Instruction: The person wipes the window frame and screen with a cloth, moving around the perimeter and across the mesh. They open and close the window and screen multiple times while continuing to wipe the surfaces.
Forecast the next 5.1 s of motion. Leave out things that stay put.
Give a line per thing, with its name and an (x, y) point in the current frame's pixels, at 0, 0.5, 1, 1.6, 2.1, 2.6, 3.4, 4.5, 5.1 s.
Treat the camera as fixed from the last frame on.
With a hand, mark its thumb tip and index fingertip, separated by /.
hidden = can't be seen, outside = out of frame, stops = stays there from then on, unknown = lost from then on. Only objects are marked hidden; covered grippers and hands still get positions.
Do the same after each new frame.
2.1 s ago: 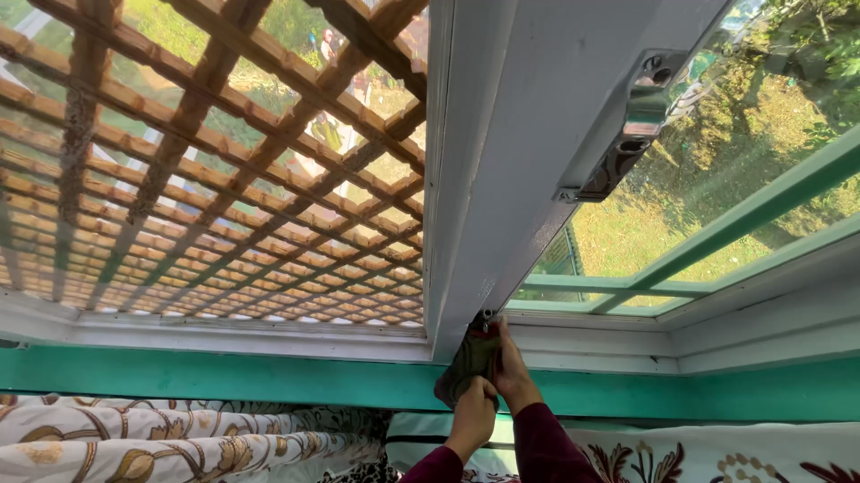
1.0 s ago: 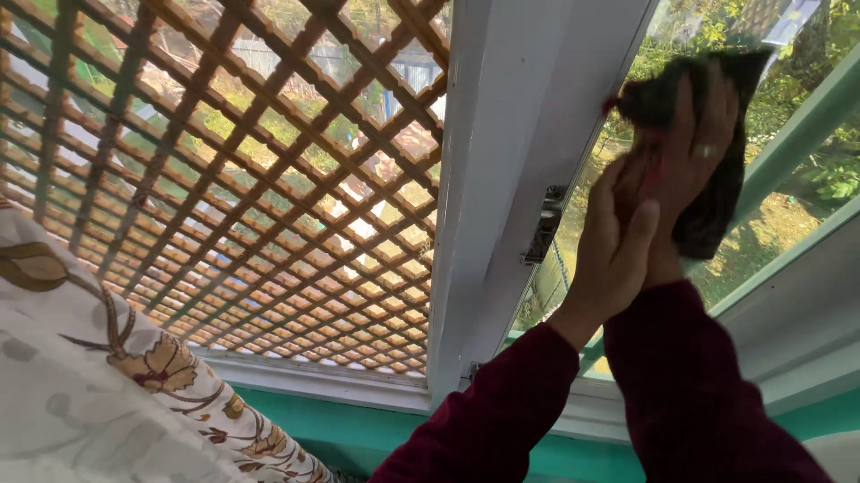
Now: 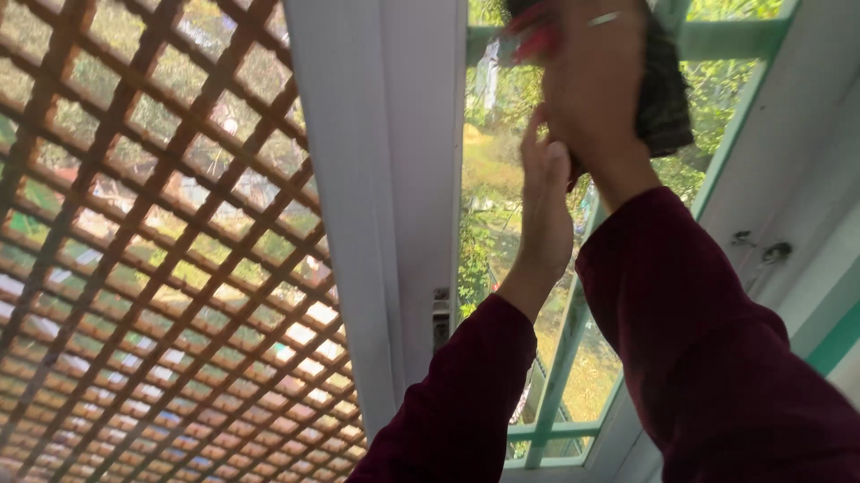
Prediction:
dark green and red cloth: (642, 74) outside (798, 26) (608, 166) (639, 267) (549, 322) (599, 379) (464, 471) outside
left hand: (553, 142)/(540, 107) (525, 80)/(494, 32) (685, 147)/(684, 86) (546, 257)/(537, 228) (598, 339)/(596, 312) (503, 384)/(509, 368) (554, 431)/(562, 414) outside outside
right hand: (551, 54)/(562, 4) outside outside (568, 147)/(582, 98) (614, 257)/(617, 230) (518, 310)/(534, 285) (590, 379)/(585, 374) outside/(481, 457) (529, 469)/(533, 473)

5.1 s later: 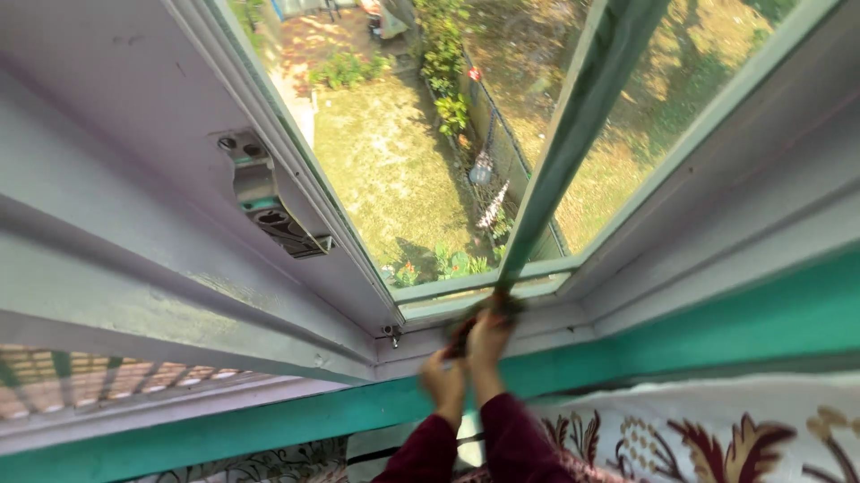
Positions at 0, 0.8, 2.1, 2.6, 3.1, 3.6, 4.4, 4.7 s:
dark green and red cloth: (481, 322) (531, 307) (467, 318) (451, 279) (591, 152) (344, 21) hidden hidden
left hand: (458, 352)/(447, 345) (516, 302)/(510, 300) (443, 329)/(412, 329) (415, 295)/(376, 278) (563, 216)/(545, 157) (435, 227)/(410, 173) unknown
right hand: (493, 304)/(499, 304) (555, 296)/(573, 288) (493, 312)/(509, 303) (488, 274)/(518, 253) (685, 155)/(712, 86) (370, 46)/outside unknown

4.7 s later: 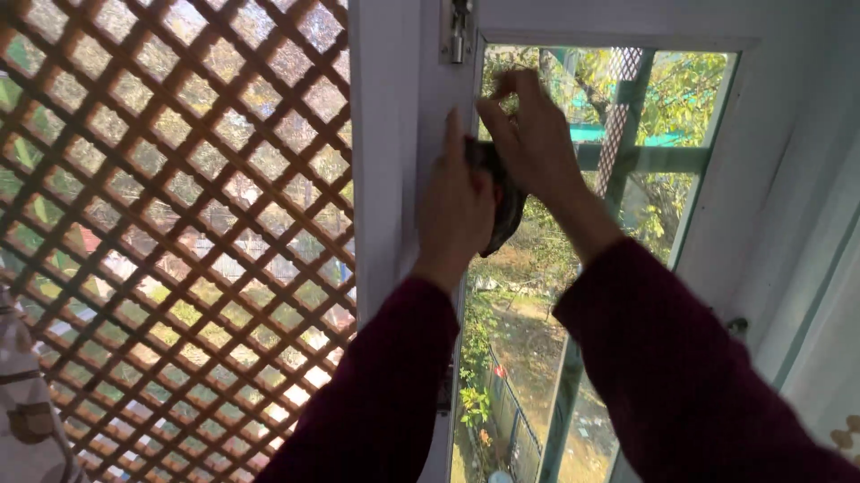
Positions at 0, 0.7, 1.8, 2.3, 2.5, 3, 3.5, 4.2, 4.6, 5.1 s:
dark green and red cloth: (497, 195) (495, 180) (480, 403) outside outside outside outside outside (508, 457) (660, 379)
white-framed glass window sash: (544, 335) (544, 335) (544, 335) (544, 335) (544, 335) (544, 335) (544, 335) (548, 343) (541, 306) (564, 285)
metal window stay hook: (738, 329) (738, 329) (738, 329) (738, 329) (738, 329) (738, 329) (738, 329) (738, 329) (738, 329) (710, 363)
metal sliding bolt: outside outside outside outside outside outside hidden hidden (537, 398) (537, 398)
left hand: (482, 167)/(446, 111) (478, 131)/(436, 66) (471, 352)/(467, 338) outside outside outside outside (458, 469)/(425, 421) (511, 413)/(504, 426) (669, 306)/(661, 329)
right hand: (477, 100)/(499, 80) (452, 66)/(458, 6) (471, 322)/(467, 323) outside outside outside outside (445, 387)/(449, 388) (504, 383)/(503, 378) (717, 370)/(711, 373)

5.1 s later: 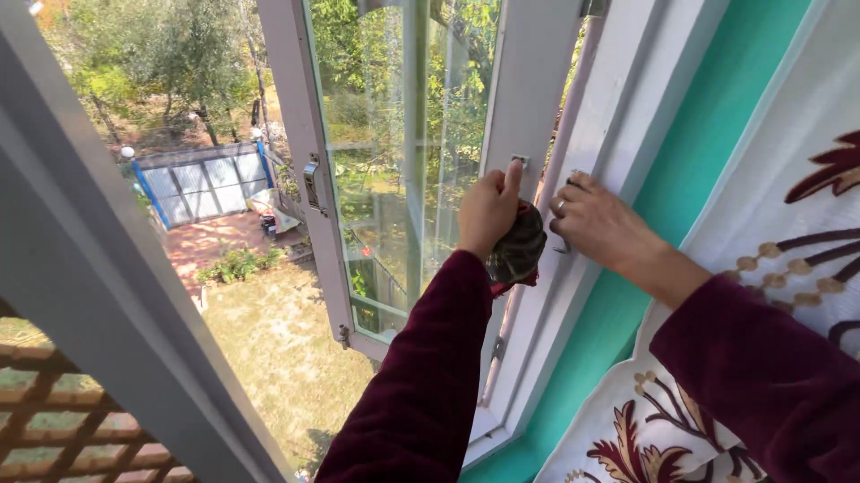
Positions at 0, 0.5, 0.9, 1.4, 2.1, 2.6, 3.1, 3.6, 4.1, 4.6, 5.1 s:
dark green and red cloth: (515, 248) (505, 246) (521, 239) (524, 242) (493, 286) (389, 464) outside hidden hidden hidden hidden
white-framed glass window sash: (403, 168) (428, 163) (447, 142) (468, 137) (465, 156) (465, 156) (465, 156) hidden hidden hidden hidden
metal window stay hook: (564, 225) (519, 210) (519, 157) (527, 169) (549, 180) (549, 180) hidden hidden hidden hidden hidden
left hand: (517, 169)/(509, 195) (505, 168)/(516, 183) (500, 164)/(519, 176) (504, 167)/(517, 174) (469, 221)/(482, 234) (331, 397)/(358, 412) outside unknown
right hand: (566, 228)/(560, 231) (535, 210)/(525, 199) (544, 163)/(517, 137) (548, 176)/(526, 155) (515, 219)/(504, 201) (372, 463)/(365, 405) outside unknown

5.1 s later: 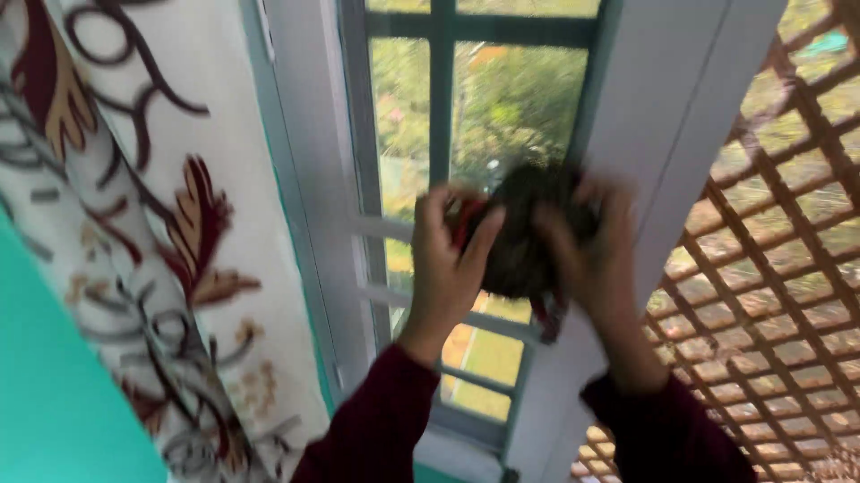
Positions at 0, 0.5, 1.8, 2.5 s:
dark green and red cloth: (527, 235) outside (534, 35) (372, 138)
left hand: (492, 220)/(470, 199) (438, 81)/(444, 52) (493, 132)/(502, 104) (350, 205)/(358, 197)
right hand: (546, 215)/(583, 197) outside (545, 10)/outside (366, 116)/(348, 88)

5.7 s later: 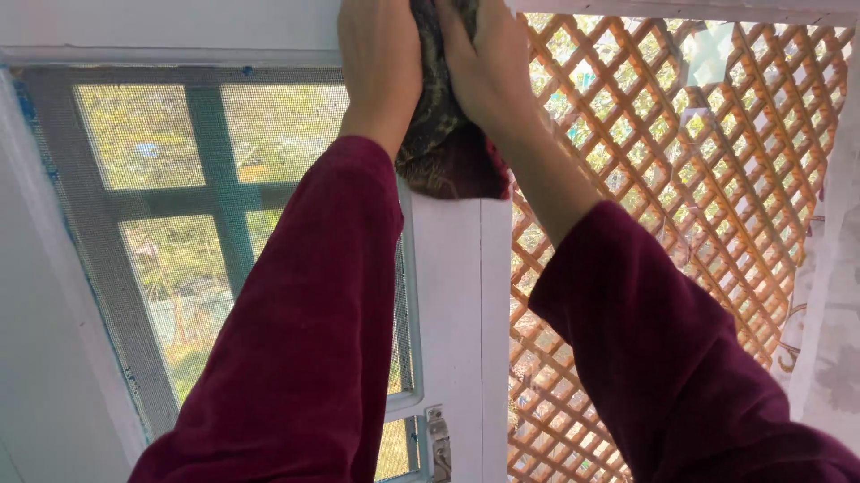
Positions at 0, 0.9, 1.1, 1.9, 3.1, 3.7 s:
dark green and red cloth: (443, 121) (444, 140) (448, 155) (430, 459) outside outside
left hand: outside/(402, 4) (409, 130)/(400, 107) (418, 183)/(407, 163) outside/(408, 473) outside outside

